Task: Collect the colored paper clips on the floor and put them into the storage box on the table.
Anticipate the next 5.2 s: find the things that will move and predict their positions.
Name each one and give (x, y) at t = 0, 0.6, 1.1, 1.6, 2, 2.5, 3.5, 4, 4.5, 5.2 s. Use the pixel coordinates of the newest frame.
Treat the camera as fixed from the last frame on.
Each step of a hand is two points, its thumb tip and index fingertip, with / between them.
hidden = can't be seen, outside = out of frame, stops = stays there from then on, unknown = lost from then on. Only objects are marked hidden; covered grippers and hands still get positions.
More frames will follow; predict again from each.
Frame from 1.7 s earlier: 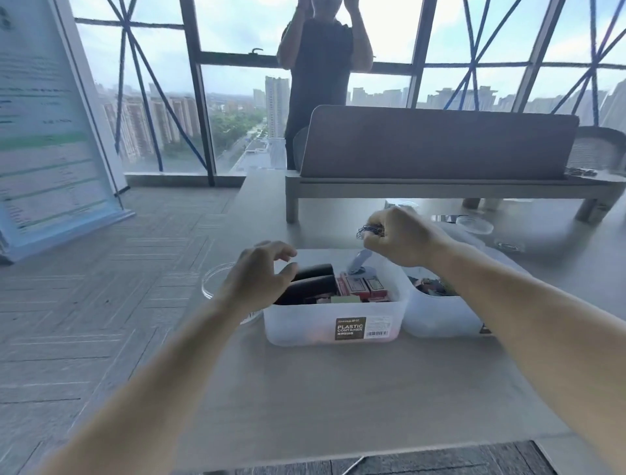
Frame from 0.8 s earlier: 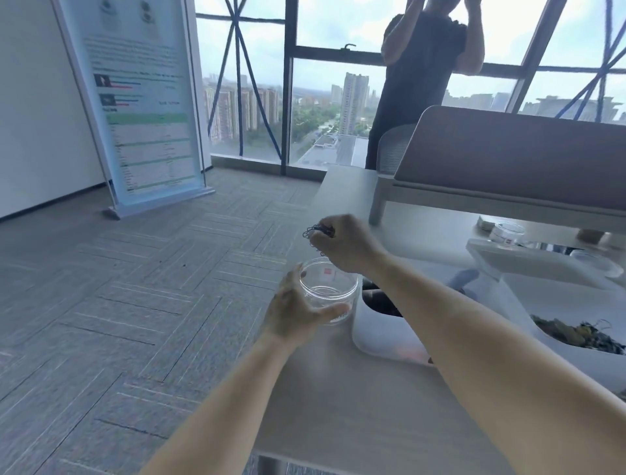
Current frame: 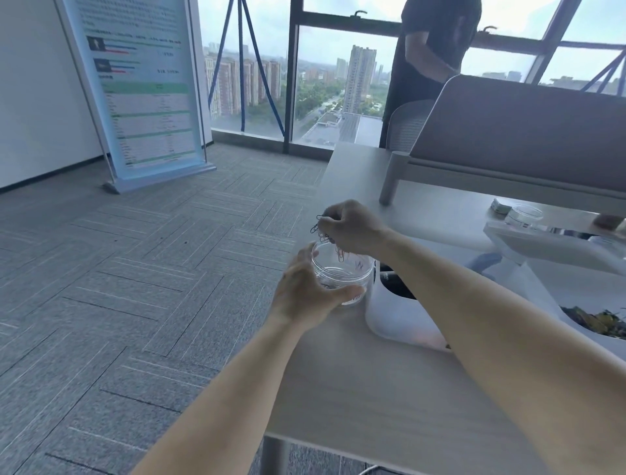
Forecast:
bunch of colored paper clips: (322, 225) (337, 261) (334, 277) (334, 277) (334, 277) hidden hidden hidden hidden hidden
left hand: (361, 287)/(316, 238) (362, 287)/(317, 238) (362, 289)/(315, 238) (358, 288)/(328, 249) outside outside outside outside outside outside
right hand: (323, 224)/(329, 236) (321, 251)/(339, 258) (337, 241)/(333, 249) (421, 270)/(418, 270) outside unknown

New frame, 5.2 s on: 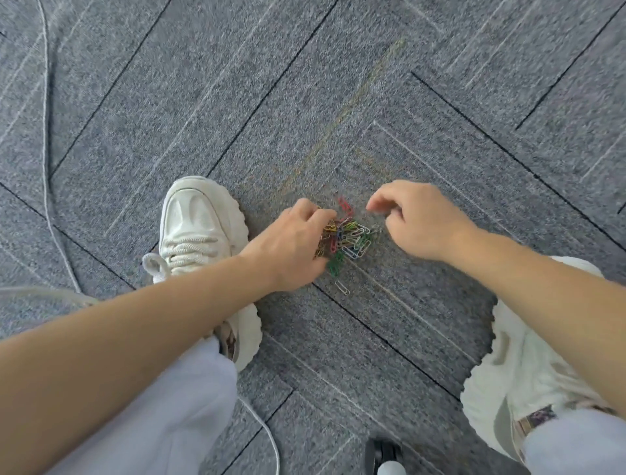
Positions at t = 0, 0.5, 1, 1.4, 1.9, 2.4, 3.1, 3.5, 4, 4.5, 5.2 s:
bunch of colored paper clips: (340, 238) (348, 231) (354, 228) (333, 214) (292, 239) (260, 211) (274, 217) (339, 217) (330, 215) (265, 217) (271, 220)
left hand: (325, 258)/(332, 208) (338, 267)/(377, 251) (341, 235)/(348, 242) (341, 207)/(358, 202) (307, 213)/(301, 231) (272, 192)/(269, 197) (279, 191)/(287, 203) (343, 199)/(362, 207) (339, 196)/(354, 205) (281, 187)/(272, 198) (284, 188)/(280, 200)
right hand: (397, 213)/(366, 208) (416, 241)/(419, 215) (415, 220)/(415, 208) (420, 208)/(420, 213) (369, 247)/(381, 223) (290, 288)/(287, 236) (333, 175)/(347, 190) (358, 192)/(367, 221) (376, 206)/(347, 196) (335, 235)/(350, 209) (385, 239)/(355, 224)

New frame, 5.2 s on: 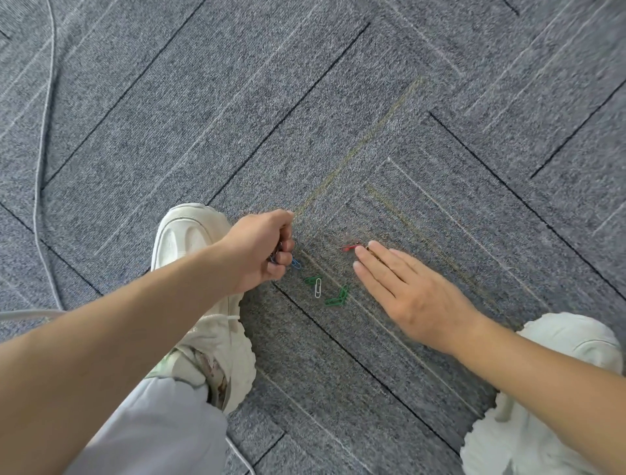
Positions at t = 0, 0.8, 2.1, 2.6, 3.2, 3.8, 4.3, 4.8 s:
bunch of colored paper clips: (275, 253) (318, 253) (275, 251) (294, 260) (308, 277) (311, 234) (306, 235) (299, 237)
small bunch of colored paper clips: (352, 249) (373, 232) (405, 258) (415, 238) hidden hidden hidden (400, 249)
left hand: (291, 221)/(286, 234) (329, 232)/(346, 243) (307, 204)/(285, 225) (323, 223)/(303, 236) (343, 247)/(326, 257) (347, 238)/(331, 255) (342, 272)/(331, 274) (305, 241)/(314, 230)
right hand: (393, 282)/(362, 261) (355, 236)/(343, 227) (409, 260)/(415, 244) (438, 239)/(429, 228) (371, 277)/(394, 266) (365, 276)/(401, 266) (365, 280)/(374, 286) (399, 242)/(391, 238)

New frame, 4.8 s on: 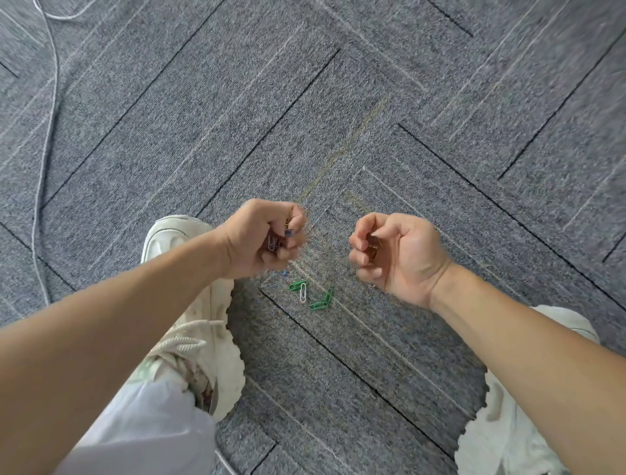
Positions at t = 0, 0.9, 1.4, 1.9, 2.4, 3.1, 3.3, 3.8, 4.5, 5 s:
bunch of colored paper clips: (277, 239) (279, 254) (262, 237) hidden hidden hidden hidden hidden (278, 268) (273, 262)
small bunch of colored paper clips: (373, 247) (387, 252) (395, 256) (406, 274) hidden hidden hidden hidden (345, 302) hidden
left hand: (282, 242)/(291, 232) (284, 262)/(277, 254) (290, 207)/(272, 236) (298, 238)/(300, 258) (283, 236)/(252, 262) (278, 245)/(254, 257) (275, 271)/(253, 250) (267, 271)/(255, 286) (282, 263)/(283, 262) (282, 266)/(280, 260)
right hand: (373, 241)/(364, 237) (311, 303)/(323, 307) (401, 263)/(398, 256) (396, 263)/(382, 246) (363, 267)/(391, 284) (348, 283)/(346, 291) (328, 315)/(345, 301) (347, 297)/(344, 299) (329, 293)/(334, 295) (299, 286)/(311, 287)

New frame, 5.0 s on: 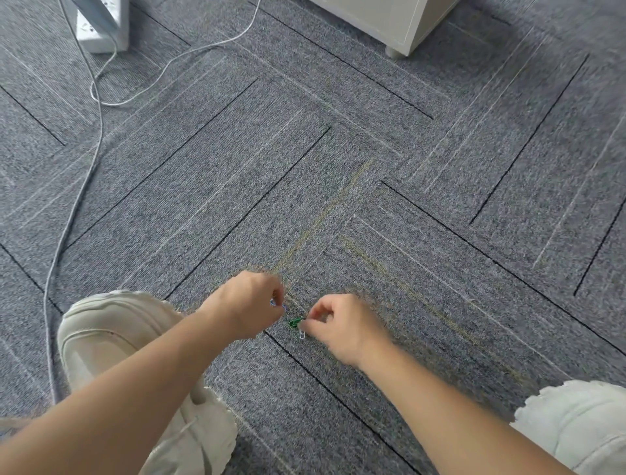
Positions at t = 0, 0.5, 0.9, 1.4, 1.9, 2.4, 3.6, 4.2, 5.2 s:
small bunch of colored paper clips: hidden hidden hidden hidden (329, 298) (353, 294) hidden hidden hidden
left hand: (283, 302)/(281, 297) (280, 309)/(271, 313) (273, 281)/(264, 296) (278, 278)/(269, 288) (278, 280)/(274, 278) (288, 278)/(285, 274) unknown
right hand: (299, 319)/(310, 321) (304, 322)/(301, 313) (301, 317)/(310, 322) (289, 325)/(306, 319) (314, 288)/(318, 289) (342, 274)/(338, 281) unknown

